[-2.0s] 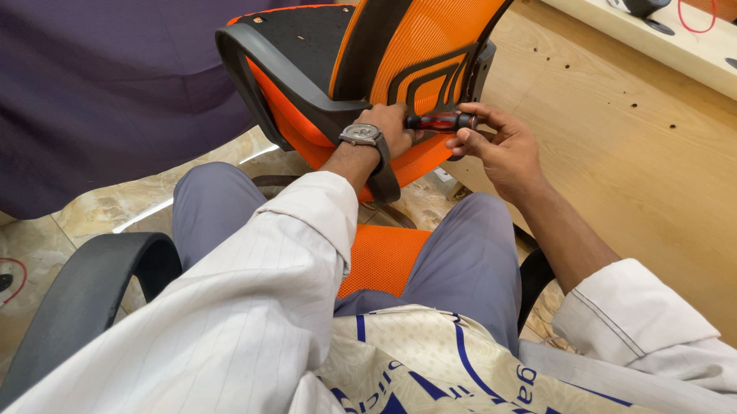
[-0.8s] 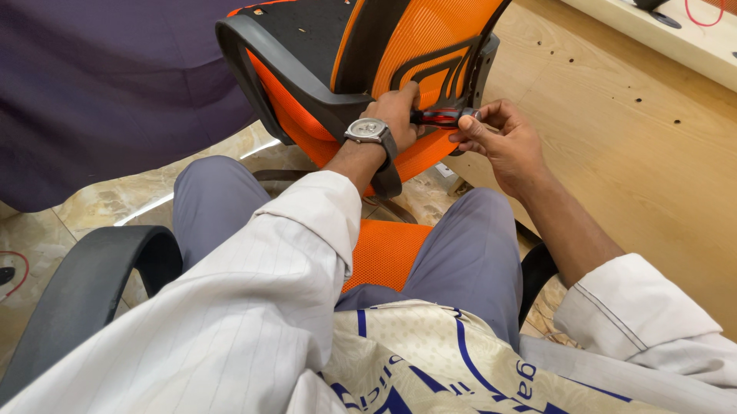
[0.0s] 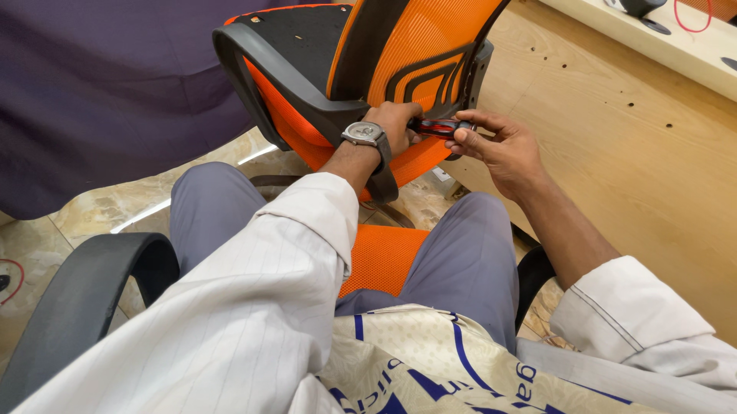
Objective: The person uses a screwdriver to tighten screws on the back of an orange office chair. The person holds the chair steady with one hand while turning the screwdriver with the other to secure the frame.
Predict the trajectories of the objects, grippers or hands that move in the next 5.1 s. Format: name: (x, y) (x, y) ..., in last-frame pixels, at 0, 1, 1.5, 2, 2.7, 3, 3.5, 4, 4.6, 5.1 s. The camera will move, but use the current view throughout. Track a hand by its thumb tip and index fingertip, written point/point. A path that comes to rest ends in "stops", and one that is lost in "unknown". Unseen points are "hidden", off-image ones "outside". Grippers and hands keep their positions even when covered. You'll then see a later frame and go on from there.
right hand: (463, 131)/(460, 117) (464, 124)/(456, 112) (465, 118)/(457, 111) (459, 135)/(460, 109) (458, 128)/(458, 113) (468, 130)/(465, 110) (467, 134)/(465, 109) (468, 141)/(467, 111) (472, 131)/(470, 105) (473, 134)/(473, 108)

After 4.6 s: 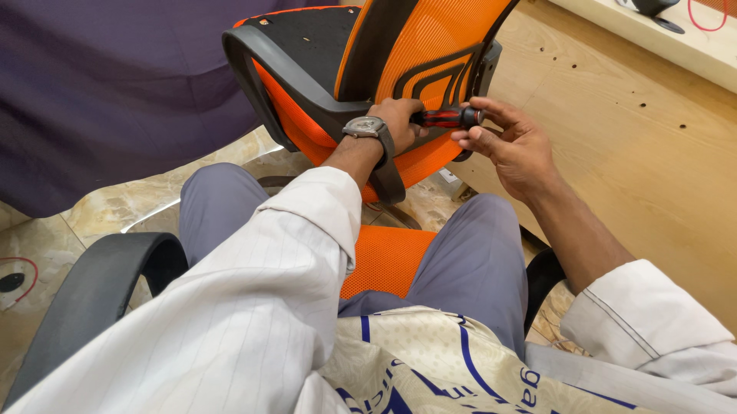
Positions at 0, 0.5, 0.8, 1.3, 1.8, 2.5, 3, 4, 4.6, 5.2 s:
right hand: (475, 130)/(473, 103) (475, 133)/(476, 107) (467, 125)/(472, 115) (472, 122)/(470, 120) (466, 123)/(471, 117) (471, 137)/(466, 113) (470, 133)/(474, 111) (475, 116)/(470, 107) (476, 121)/(465, 110) (476, 126)/(472, 103)

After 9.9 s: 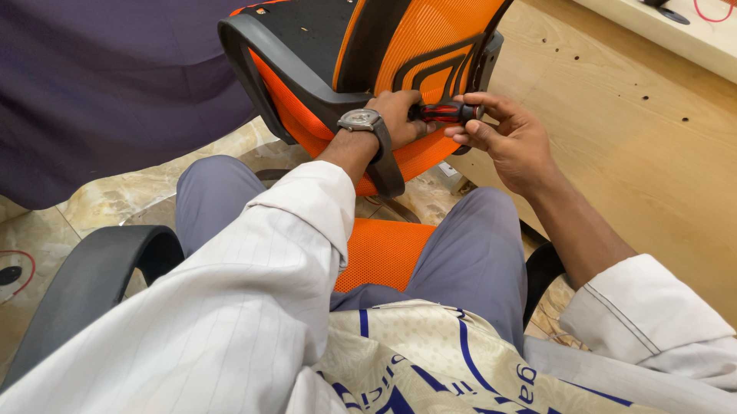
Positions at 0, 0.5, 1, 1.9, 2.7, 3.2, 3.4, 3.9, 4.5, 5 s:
red and black screwdriver: (434, 112) (435, 116) (436, 103) (438, 114) (439, 118) (438, 128) (436, 128) (421, 149) (432, 142) (429, 142)
left hand: (434, 130)/(420, 110) (427, 130)/(423, 112) (428, 115)/(417, 106) (434, 126)/(421, 105) (435, 124)/(424, 112) (423, 134)/(407, 127) (419, 136)/(397, 125) (385, 175)/(386, 153) (382, 168)/(390, 149) (380, 171)/(381, 156)
right hand: (470, 122)/(465, 100) (467, 128)/(463, 105) (471, 118)/(464, 96) (470, 118)/(470, 103) (465, 128)/(464, 106) (461, 135)/(460, 112) (458, 136)/(455, 113) (441, 160)/(436, 138) (458, 150)/(452, 127) (459, 152)/(450, 131)

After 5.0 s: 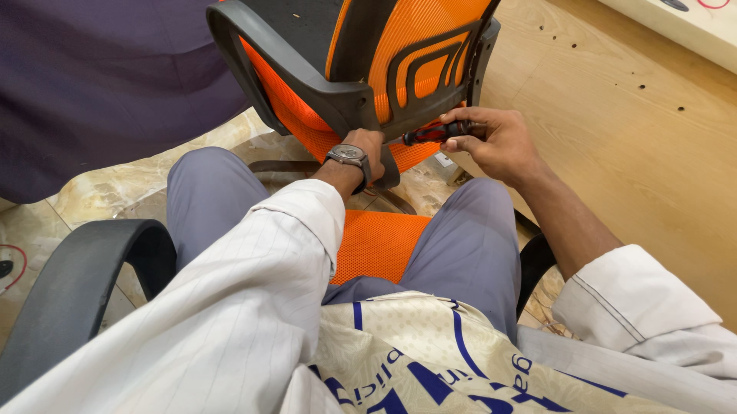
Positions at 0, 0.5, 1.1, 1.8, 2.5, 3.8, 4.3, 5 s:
red and black screwdriver: (424, 135) (427, 128) (434, 125) (429, 127) (427, 134) (432, 127) (434, 124) (499, 111)
left hand: (374, 165)/(376, 149) (376, 163)/(378, 135) (426, 142)/(422, 119) (437, 140)/(424, 124) (440, 152)/(427, 136) (434, 144)/(423, 124) (407, 144)/(405, 107) (346, 154)/(367, 100)
right hand: (453, 144)/(444, 123) (456, 139)/(450, 115) (454, 121)/(450, 118) (455, 129)/(447, 110) (447, 146)/(438, 123) (450, 135)/(452, 117) (452, 122)/(451, 111) (523, 99)/(530, 90)

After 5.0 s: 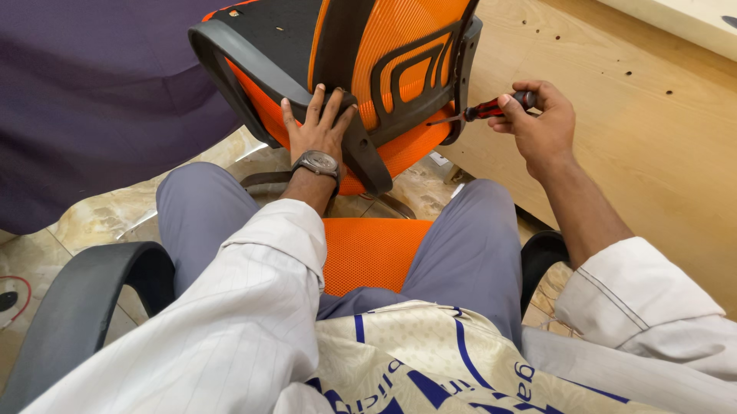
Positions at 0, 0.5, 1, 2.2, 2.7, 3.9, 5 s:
red and black screwdriver: (484, 110) (466, 125) (424, 147) (477, 157) (468, 139) (430, 162) (438, 110)
orange mesh office chair: (363, 69) (361, 67) (364, 53) (370, 67) (348, 63) (308, 44) (260, 55)
left hand: (336, 161)/(353, 107) (362, 124)/(290, 77) (371, 107)/(308, 80) (293, 107)/(212, 75) (263, 137)/(220, 136) (273, 87)/(243, 85) (386, 133)/(380, 128)
right hand: (506, 97)/(513, 88) (495, 69)/(476, 83) (411, 97)/(421, 97) (462, 107)/(490, 115) (439, 92)/(453, 103) (394, 120)/(412, 124) (444, 113)/(445, 101)

